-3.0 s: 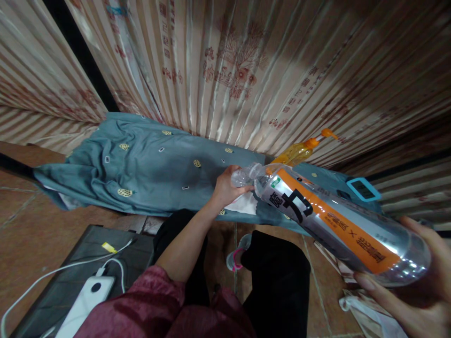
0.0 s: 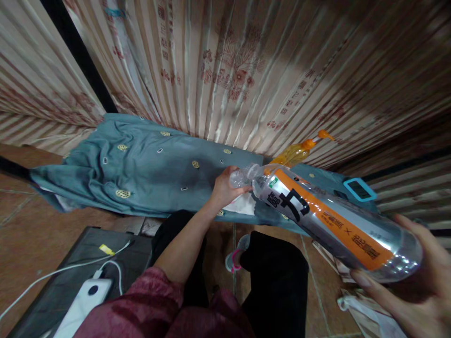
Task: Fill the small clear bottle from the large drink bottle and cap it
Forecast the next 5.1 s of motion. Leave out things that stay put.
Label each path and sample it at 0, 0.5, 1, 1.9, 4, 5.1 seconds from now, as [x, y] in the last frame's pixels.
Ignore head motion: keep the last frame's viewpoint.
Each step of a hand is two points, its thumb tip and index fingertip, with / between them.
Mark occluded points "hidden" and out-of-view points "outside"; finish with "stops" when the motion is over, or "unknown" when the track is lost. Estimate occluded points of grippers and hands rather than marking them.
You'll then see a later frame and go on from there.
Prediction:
large clear drink bottle with orange label: [336, 225] [337, 225] [338, 224] [339, 224] [343, 220] [346, 217]
right hand: [340, 267]/[400, 218] [344, 262]/[401, 216] [343, 265]/[399, 217] [343, 265]/[400, 214] [348, 261]/[396, 213] [353, 260]/[407, 202]

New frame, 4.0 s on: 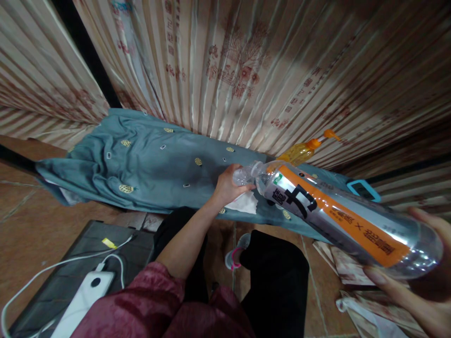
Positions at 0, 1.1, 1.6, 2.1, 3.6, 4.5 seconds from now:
large clear drink bottle with orange label: [347, 221] [351, 217] [351, 218] [352, 218] [351, 214] [353, 212]
right hand: [352, 261]/[404, 214] [357, 261]/[416, 203] [355, 261]/[415, 202] [361, 265]/[421, 203] [351, 261]/[421, 199] [361, 257]/[418, 191]

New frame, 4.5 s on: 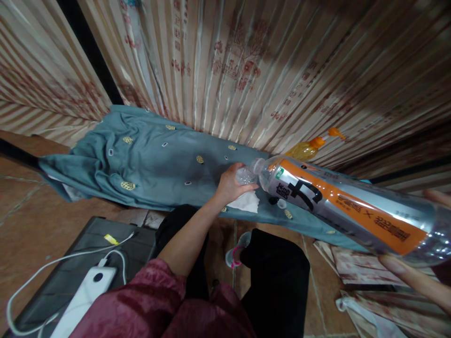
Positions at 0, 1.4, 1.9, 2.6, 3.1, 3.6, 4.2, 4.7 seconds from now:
large clear drink bottle with orange label: [357, 209] hidden [352, 204] [355, 204] [353, 203] [354, 203] [351, 202] [347, 199]

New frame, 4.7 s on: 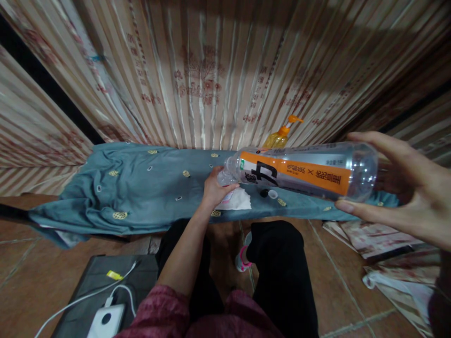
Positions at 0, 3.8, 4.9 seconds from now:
large clear drink bottle with orange label: [304, 170] [273, 199] hidden
left hand: [237, 186]/[225, 170] [234, 196]/[208, 174] unknown
right hand: [334, 206]/[349, 137] [294, 221]/[275, 214] [263, 194]/[266, 185]

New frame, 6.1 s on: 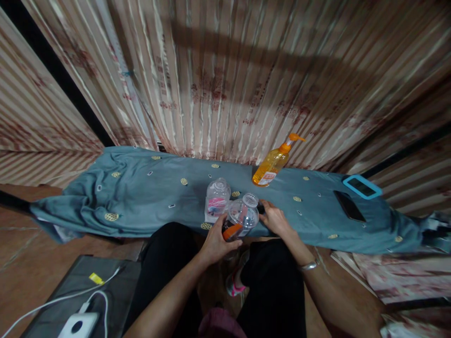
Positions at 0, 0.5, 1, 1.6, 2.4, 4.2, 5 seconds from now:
large clear drink bottle with orange label: [239, 220] [240, 223] [245, 226] [249, 233] [247, 235] hidden [180, 170]
white bottle cap: hidden [271, 214] [275, 212] [275, 223] [272, 226] hidden [177, 146]
left hand: [240, 243]/[231, 216] [241, 244]/[233, 216] [241, 250]/[237, 219] [240, 256]/[240, 223] [239, 256]/[238, 225] unknown
right hand: [255, 214]/[257, 204] [263, 214]/[266, 209] [270, 219]/[265, 201] [275, 231]/[264, 216] [269, 234]/[263, 224] [253, 259]/[249, 253] [237, 232]/[238, 225]

